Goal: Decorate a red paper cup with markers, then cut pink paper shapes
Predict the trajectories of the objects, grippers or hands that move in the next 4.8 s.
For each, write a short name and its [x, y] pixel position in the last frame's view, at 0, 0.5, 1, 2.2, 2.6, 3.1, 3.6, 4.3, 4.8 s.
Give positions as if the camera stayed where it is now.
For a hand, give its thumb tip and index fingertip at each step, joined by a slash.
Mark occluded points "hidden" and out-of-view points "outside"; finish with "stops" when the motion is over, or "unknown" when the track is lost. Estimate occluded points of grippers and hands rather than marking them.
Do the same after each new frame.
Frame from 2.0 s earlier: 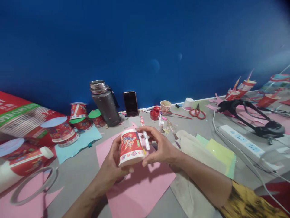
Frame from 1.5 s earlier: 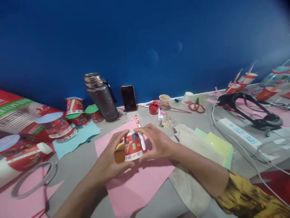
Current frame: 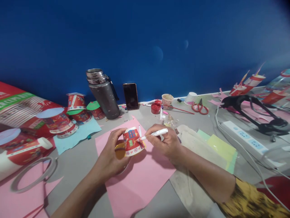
red patterned paper cup: [133, 141] [132, 140] [130, 141] [136, 144] [135, 143] [134, 142] [133, 141] [114, 141] [119, 136]
white marker with red tip: [154, 134] [158, 131] [151, 142] [159, 124] [160, 125] [160, 125] [160, 124] [160, 119] [152, 130]
left hand: [135, 150]/[127, 131] [133, 149]/[126, 130] [135, 149]/[126, 130] [132, 151]/[128, 130] [132, 151]/[127, 131] [132, 152]/[125, 131] [134, 149]/[124, 130] [98, 141]/[123, 131] [99, 130]/[128, 134]
right hand: [147, 136]/[147, 140] [150, 133]/[149, 138] [142, 143]/[141, 146] [154, 125]/[153, 129] [153, 126]/[152, 130] [153, 125]/[153, 130] [154, 123]/[154, 128] [155, 118]/[152, 121] [147, 131]/[142, 129]

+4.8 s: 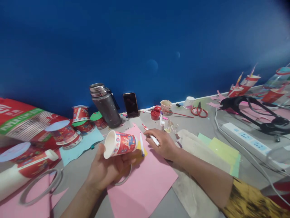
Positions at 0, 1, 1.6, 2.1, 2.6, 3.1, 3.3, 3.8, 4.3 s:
red patterned paper cup: [121, 144] [136, 149] [135, 147] [130, 143] [120, 139] [121, 140] stops
white marker with red tip: [152, 137] [144, 136] [145, 134] [146, 132] [149, 131] [147, 136] [146, 136] [146, 138] [143, 140]
left hand: [102, 139]/[129, 142] [137, 164]/[132, 138] [130, 167]/[128, 134] [132, 154]/[122, 134] [126, 146]/[112, 132] [126, 147]/[113, 133] stops
right hand: [147, 138]/[142, 136] [142, 165]/[137, 134] [140, 165]/[139, 129] [143, 157]/[140, 130] [147, 143]/[145, 137] [143, 154]/[144, 146] [143, 155]/[144, 146] [142, 159]/[144, 146] [143, 150]/[144, 141]

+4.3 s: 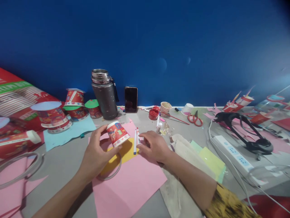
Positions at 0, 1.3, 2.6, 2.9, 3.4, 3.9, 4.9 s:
red patterned paper cup: [117, 134] [115, 136] [124, 138] [119, 132] [123, 133] [126, 129] [124, 131]
left hand: [121, 142]/[110, 125] [108, 138]/[115, 129] [124, 151]/[117, 129] [122, 141]/[117, 127] [116, 134]/[109, 122] [128, 128]/[125, 122] outside/[58, 209]
right hand: [136, 148]/[138, 138] [143, 142]/[140, 136] [143, 143]/[140, 142] [143, 143]/[140, 143] [142, 142]/[140, 142] [140, 144]/[139, 144] [142, 145]/[141, 150]

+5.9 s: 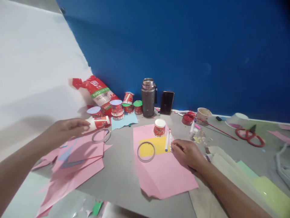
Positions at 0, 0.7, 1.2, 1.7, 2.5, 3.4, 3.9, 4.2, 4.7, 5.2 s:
red patterned paper cup: [159, 127] [159, 127] [160, 125] [181, 123] [184, 123] stops
white marker with red tip: [170, 140] [170, 140] [170, 140] [170, 140] hidden [183, 127] [190, 136] [188, 140] [176, 154] [171, 147]
white marker with blue end: [167, 141] [167, 141] [167, 141] [167, 141] [168, 146] [182, 129] [194, 136] [193, 139] [172, 158] [169, 160]
thin tape ring: [146, 151] [146, 151] [146, 151] [146, 151] [127, 145] [125, 145] stops
small yellow paper rectangle: [154, 146] [154, 146] [154, 146] [154, 146] [154, 146] [154, 146] [154, 146] [154, 146] [154, 146] [155, 160]
large pink paper sheet: [162, 160] [162, 160] [162, 160] [162, 160] [162, 160] [158, 156] [153, 169] [154, 167] [156, 173] [156, 173]
left hand: [89, 122]/[87, 125] [145, 185]/[146, 187] [147, 182]/[146, 185] [148, 184]/[149, 174] [129, 152]/[130, 152] [140, 181]/[147, 187] [140, 204]/[149, 199] [166, 209]/[170, 182] [157, 214]/[169, 204] outside/[165, 186]
right hand: [174, 145]/[172, 149] [168, 136]/[170, 126] [155, 124]/[161, 120] [179, 118]/[185, 116] [168, 140]/[168, 141] [180, 131]/[180, 133] [186, 136]/[187, 136] [185, 139]/[185, 139] [174, 152]/[170, 153] [168, 157]/[166, 157]

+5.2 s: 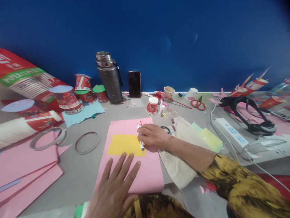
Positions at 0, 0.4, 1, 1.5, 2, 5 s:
white marker with red tip: [141, 128] [141, 127] [148, 138] [148, 138] [148, 138] [167, 108]
white marker with blue end: [141, 140] [141, 139] [144, 140] [144, 140] [144, 140] [167, 111]
small yellow paper rectangle: [126, 145] [114, 148] [118, 145] [120, 144] [124, 141] [116, 148]
black-handled scissors: [165, 130] [165, 130] [162, 130] [171, 126] [173, 124] [168, 128]
left hand: [140, 191]/[140, 164] [122, 192]/[125, 167] [139, 191]/[138, 160] [136, 191]/[138, 160] [138, 193]/[138, 159] [135, 191]/[136, 163]
right hand: [141, 139]/[139, 139] [142, 141]/[140, 140] [164, 134]/[165, 133] [175, 131]/[177, 133] [172, 131]/[174, 131] [172, 110]/[173, 111]

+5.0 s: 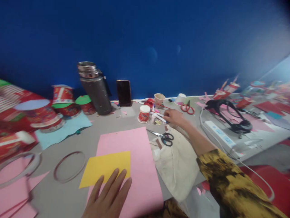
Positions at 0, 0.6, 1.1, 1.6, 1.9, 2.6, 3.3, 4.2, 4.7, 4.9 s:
small yellow paper rectangle: [107, 168] [108, 169] [111, 169] [111, 168] [111, 168] [110, 166] [109, 176] [95, 159] [107, 151] [111, 148]
large pink paper sheet: [127, 171] [127, 171] [127, 171] [127, 171] [125, 182] [126, 182] [130, 206] [137, 173] [123, 198] [128, 202]
left hand: [132, 217]/[131, 182] [74, 175]/[74, 172] [88, 188]/[100, 179] [96, 189]/[99, 185] [94, 192]/[95, 198] [96, 182]/[97, 184] [98, 178]/[92, 172] [96, 171]/[93, 157] [126, 211]/[121, 181] [133, 213]/[129, 178]
right hand: [164, 117]/[165, 117] [133, 194]/[137, 189] [137, 184]/[139, 181] [155, 156]/[153, 155] [149, 151]/[148, 147] [142, 151]/[147, 153] [152, 160]/[146, 165] [154, 134]/[157, 138] [140, 159]/[142, 161] [143, 163]/[141, 153]

